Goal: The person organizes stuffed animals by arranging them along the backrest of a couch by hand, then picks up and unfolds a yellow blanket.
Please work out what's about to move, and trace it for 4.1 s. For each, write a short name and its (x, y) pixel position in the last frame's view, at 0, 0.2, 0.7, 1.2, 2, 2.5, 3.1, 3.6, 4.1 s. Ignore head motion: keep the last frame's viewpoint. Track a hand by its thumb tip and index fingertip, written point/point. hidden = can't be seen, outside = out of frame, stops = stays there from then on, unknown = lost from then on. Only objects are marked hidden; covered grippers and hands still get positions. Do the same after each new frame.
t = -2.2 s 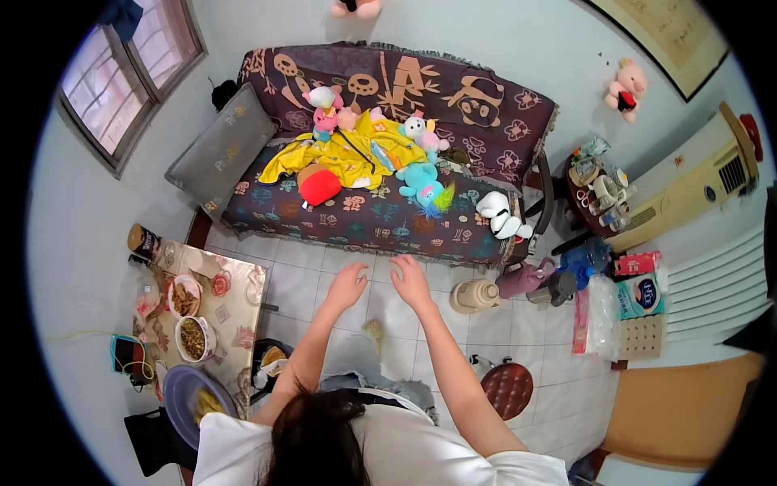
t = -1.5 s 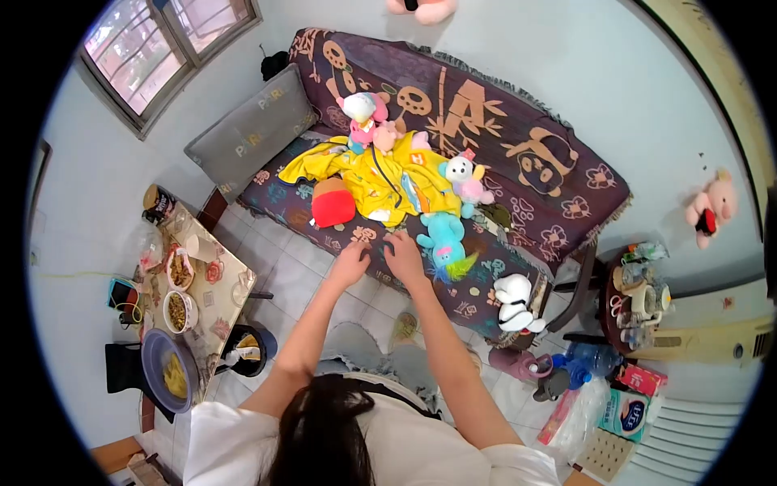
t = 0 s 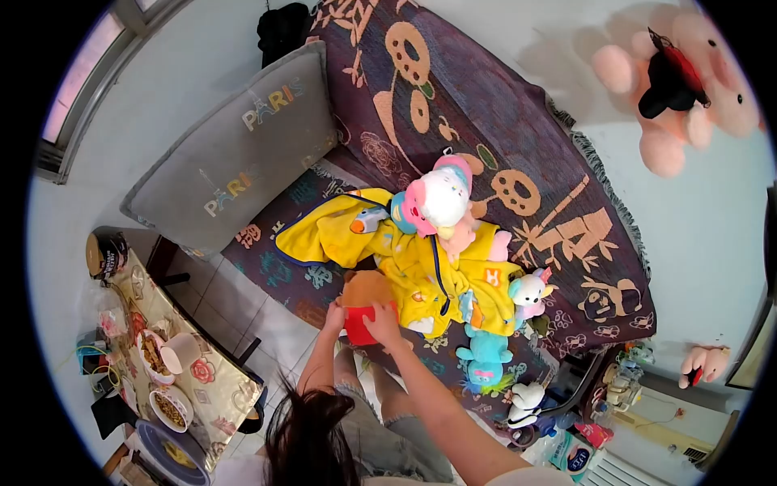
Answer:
brown capybara plush in red and white fries box: (365, 304) (382, 299) (420, 295) (442, 261) (389, 57) outside outside stops
left hand: (344, 306)/(346, 302) (367, 307)/(372, 301) (404, 305)/(406, 291) (419, 290)/(392, 257) (360, 65)/(331, 29) outside outside outside (416, 131)/(427, 119)
right hand: (363, 317)/(373, 299) (369, 317)/(400, 290) (424, 317)/(455, 285) (486, 325)/(506, 265) (405, 87)/(422, 74) outside outside outside (450, 125)/(469, 108)

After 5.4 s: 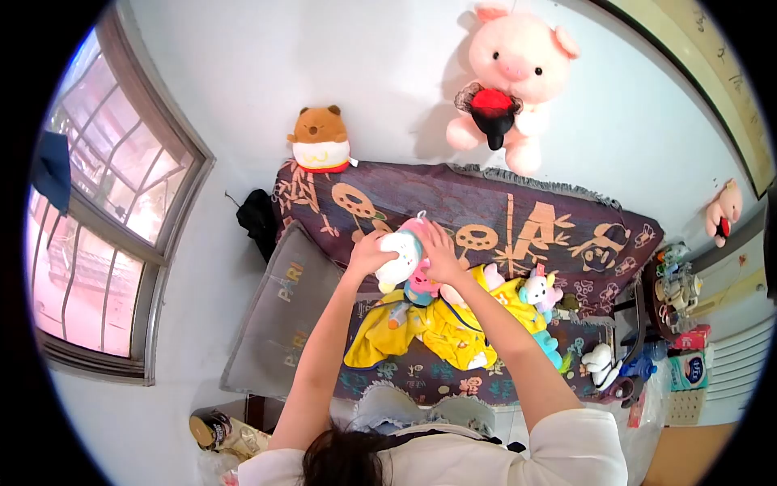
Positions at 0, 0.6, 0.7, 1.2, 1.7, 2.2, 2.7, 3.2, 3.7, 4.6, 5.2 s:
white cat plush with pink mermaid tail: (402, 252) (390, 194) (393, 187) (400, 158) stops
pink beaver plush in blue overalls: (421, 286) (421, 286) (421, 286) (421, 286) (421, 286) (421, 286) (421, 286) (423, 275) (433, 265) (489, 180) (487, 171)
left hand: (395, 257)/(386, 236) (341, 201)/(347, 200) (351, 207)/(349, 209) (365, 169)/(361, 165) (368, 164)/(358, 155) (375, 189)/(369, 178) (406, 230)/(408, 225) (416, 282)/(413, 272) (425, 277)/(421, 260) (494, 186)/(471, 161) (481, 166)/(464, 142)
right hand: (424, 269)/(415, 229) (382, 205)/(414, 179) (385, 194)/(420, 175) (397, 157)/(426, 159) (398, 156)/(413, 161) (413, 175)/(426, 174) (433, 223)/(434, 218) (425, 278)/(441, 258) (438, 270)/(447, 257) (513, 162)/(511, 157) (504, 147)/(505, 136)

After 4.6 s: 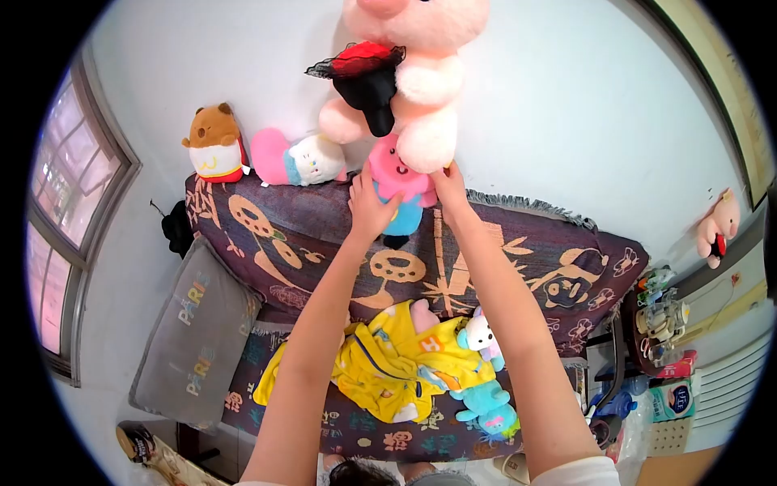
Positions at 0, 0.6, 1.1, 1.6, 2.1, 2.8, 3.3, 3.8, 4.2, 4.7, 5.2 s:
pink beaver plush in blue overalls: (399, 188) (404, 177) (389, 166) stops
pink lamb plush with blue outfit and yellow bib: (424, 316) (424, 316) (424, 316) (424, 316) (428, 320) (443, 293) (470, 273) (473, 257) (492, 197) (478, 164) (478, 165)
left hand: (402, 196)/(368, 160) (394, 170)/(370, 139) (389, 178)/(351, 150) (406, 248)/(409, 235) (419, 314)/(430, 305) (433, 277)/(435, 272) (449, 226)/(456, 228) (451, 220)/(453, 211) (470, 207)/(470, 197) (469, 189)/(453, 167) (465, 201)/(452, 177)
right hand: (430, 160)/(432, 155) (418, 141)/(422, 127) (420, 164)/(453, 151) (448, 242)/(455, 232) (438, 312)/(439, 304) (447, 313)/(464, 279) (486, 291)/(483, 273) (501, 294)/(487, 256) (502, 225)/(520, 196) (486, 191)/(509, 170) (479, 202)/(510, 183)

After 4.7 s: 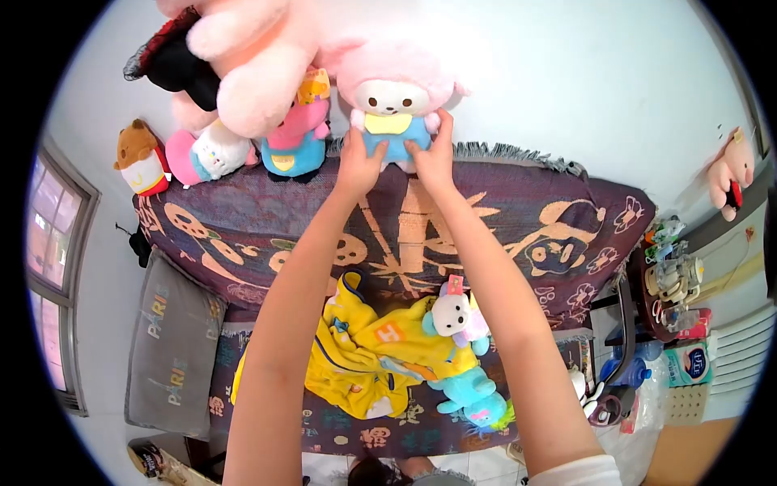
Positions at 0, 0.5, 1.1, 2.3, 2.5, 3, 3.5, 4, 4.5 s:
pink lamb plush with blue outfit and yellow bib: (393, 107) (393, 108) (371, 116) stops
white bear plush with pastel limbs: (458, 318) (458, 318) (458, 318) (457, 317) (460, 321) (477, 302) (514, 159) (507, 115) (499, 121)
left hand: (385, 141)/(362, 118) (383, 158)/(362, 131) (393, 257)/(394, 235) (460, 335)/(450, 327) (460, 343)/(452, 333) (474, 326)/(464, 310) (500, 186)/(500, 167) (497, 131)/(494, 114) (489, 135)/(469, 125)
right hand: (408, 139)/(436, 106) (401, 155)/(444, 125) (429, 259)/(457, 227) (475, 313)/(480, 289) (473, 327)/(479, 299) (491, 321)/(501, 284) (520, 194)/(544, 162) (515, 144)/(534, 119) (516, 146)/(531, 130)

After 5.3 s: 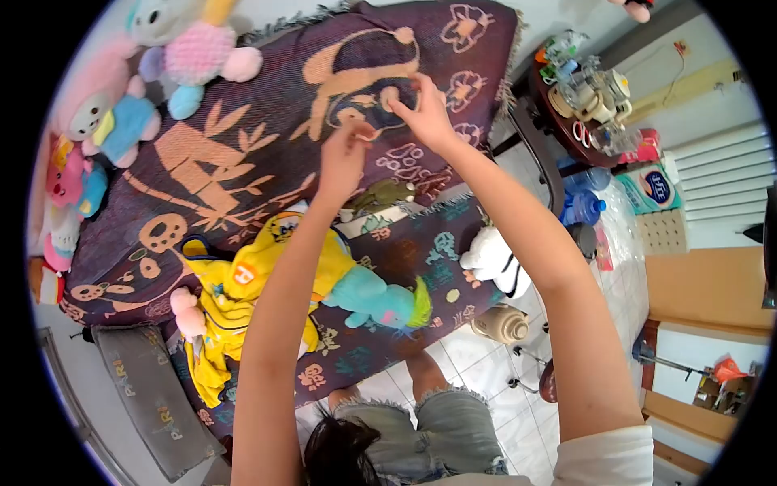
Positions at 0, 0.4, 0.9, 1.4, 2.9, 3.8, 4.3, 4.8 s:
white and black rabbit plush: (495, 260) (495, 260) (502, 255) (486, 214) outside outside stops
left hand: (358, 142)/(371, 132) (490, 235)/(500, 229) (501, 263)/(514, 250) (464, 224)/(464, 194) (270, 16)/outside (282, 82)/(262, 55) (359, 242)/(368, 223) (378, 296)/(386, 285)
right hand: (389, 106)/(412, 76) (503, 220)/(507, 204) (514, 251)/(508, 249) (511, 195)/(496, 195) outside (372, 43)/(372, 34) (379, 208)/(371, 201) (399, 247)/(395, 244)

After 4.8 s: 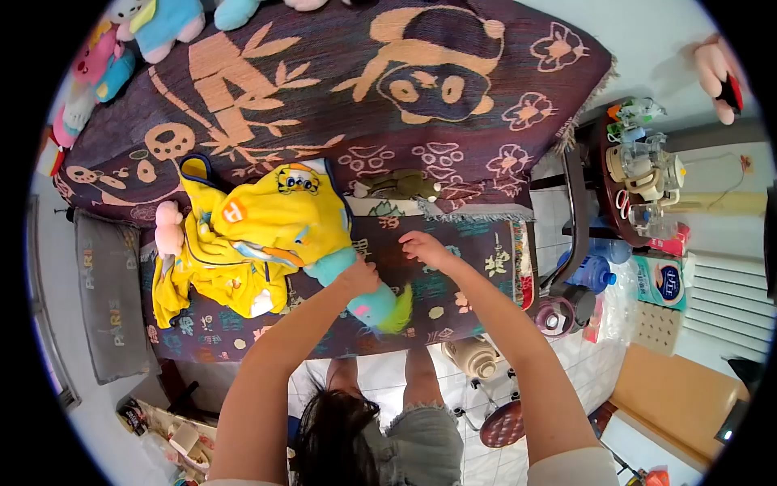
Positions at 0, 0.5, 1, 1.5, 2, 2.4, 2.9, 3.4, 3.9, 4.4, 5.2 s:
turquoise monster plush with green and blue hair: (359, 289) (521, 173) (578, 3) outside outside outside outside stops
small pale pink pig plush: (169, 228) (169, 228) (169, 228) (169, 228) (169, 228) (169, 228) (169, 228) (169, 228) (169, 223) (174, 224) (255, 119)
left hand: (362, 285)/(374, 277) (495, 188)/(505, 143) (582, 4)/outside outside outside outside (402, 103)/(410, 72) (162, 227)/(158, 211) (162, 239)/(146, 230) (164, 241)/(153, 234) (213, 134)/(230, 114)
right hand: (403, 246)/(399, 241) (541, 199)/(523, 172) (612, 62)/(599, 16) outside outside (564, 6)/outside (408, 79)/(406, 59) (176, 203)/(169, 192) (162, 231)/(153, 218) (173, 245)/(151, 233) (230, 155)/(240, 88)

